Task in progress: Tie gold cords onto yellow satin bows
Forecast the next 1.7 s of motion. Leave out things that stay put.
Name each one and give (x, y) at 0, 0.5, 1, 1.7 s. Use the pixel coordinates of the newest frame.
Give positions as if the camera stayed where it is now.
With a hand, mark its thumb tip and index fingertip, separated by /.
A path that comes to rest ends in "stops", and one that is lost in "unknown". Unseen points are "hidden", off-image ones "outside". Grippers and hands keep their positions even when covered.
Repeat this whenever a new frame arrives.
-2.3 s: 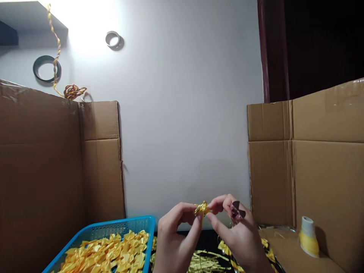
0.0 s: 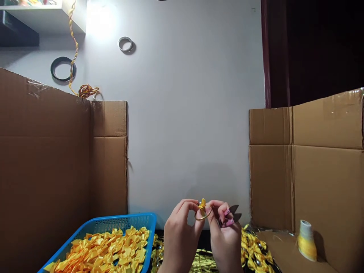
pink thread snips: (230, 216) (234, 216) (242, 215) (237, 207)
left hand: (200, 209)/(200, 215) (204, 210)/(200, 200) (200, 208)/(204, 214) (203, 206)/(204, 211)
right hand: (208, 206)/(216, 221) (211, 205)/(220, 222) (214, 208)/(224, 226) (209, 208)/(225, 220)

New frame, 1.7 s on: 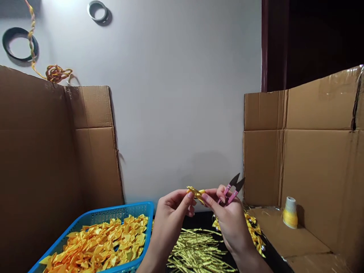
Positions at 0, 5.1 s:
pink thread snips: (231, 191) outside
left hand: (197, 193)/(199, 197) outside
right hand: (203, 194)/(220, 204) outside

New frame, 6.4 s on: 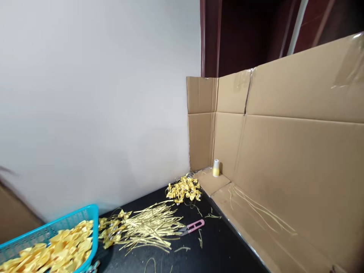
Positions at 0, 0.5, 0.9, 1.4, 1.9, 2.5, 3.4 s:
yellow satin bow: (148, 216) (150, 222) (152, 227) (144, 246) (146, 251) (147, 261) (150, 244)

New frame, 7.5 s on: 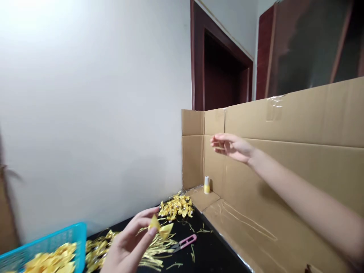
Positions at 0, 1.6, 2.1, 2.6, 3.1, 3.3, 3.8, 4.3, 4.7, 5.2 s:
yellow satin bow: (160, 228) outside outside outside outside outside outside outside outside outside
long yellow thread: hidden (231, 195) (247, 225) (254, 238) (257, 239) stops
left hand: (161, 227)/(156, 236) outside outside outside outside outside outside/(131, 272) outside outside outside
right hand: (214, 137)/(214, 138) (236, 136)/(227, 139) (222, 191)/(221, 188) (223, 208)/(221, 204) (219, 194)/(216, 185) (209, 200)/(203, 199) outside outside outside outside

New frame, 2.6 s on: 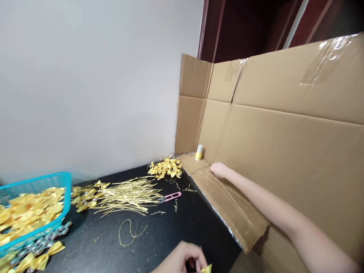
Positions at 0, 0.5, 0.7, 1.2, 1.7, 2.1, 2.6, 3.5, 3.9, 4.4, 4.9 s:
yellow satin bow: (206, 269) outside (168, 256) (110, 244) (117, 255) (105, 262) outside stops
short yellow thread: (130, 233) (130, 233) (130, 233) (130, 233) (130, 233) (130, 233) (139, 236) (141, 238) (135, 243) (133, 239) (135, 221)
left hand: outside outside (167, 241)/(163, 248) (112, 230)/(115, 217) (126, 245)/(131, 240) (108, 239)/(110, 235) (135, 239)/(137, 246) (133, 239)/(133, 249) (133, 240)/(132, 250) (123, 235)/(123, 243) (108, 228)/(101, 244)
right hand: (210, 174)/(209, 170) (210, 162)/(208, 154) (198, 167)/(192, 166) (143, 229)/(138, 234) (141, 234)/(142, 235) (143, 227)/(140, 233) (137, 234)/(138, 244) (141, 230)/(141, 233) (134, 247)/(137, 241) (145, 210)/(143, 211) unknown

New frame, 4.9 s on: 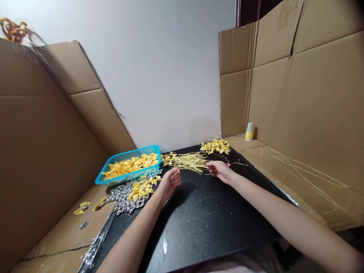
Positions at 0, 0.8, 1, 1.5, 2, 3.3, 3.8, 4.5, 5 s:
pink thread snips: (227, 164) (227, 164) (227, 164) (227, 164) (220, 166) (213, 170) (209, 168) (207, 168) (206, 166)
short yellow thread: (193, 171) (196, 178) (196, 178) (205, 173) (194, 177) (187, 180) (188, 178) stops
left hand: (179, 168)/(177, 175) (170, 172)/(167, 177) (181, 169)/(180, 167) (210, 166)/(208, 171) (203, 160)/(205, 161) (202, 162)/(198, 161) (203, 164)/(203, 160) (204, 166)/(204, 158) (204, 166)/(201, 161)

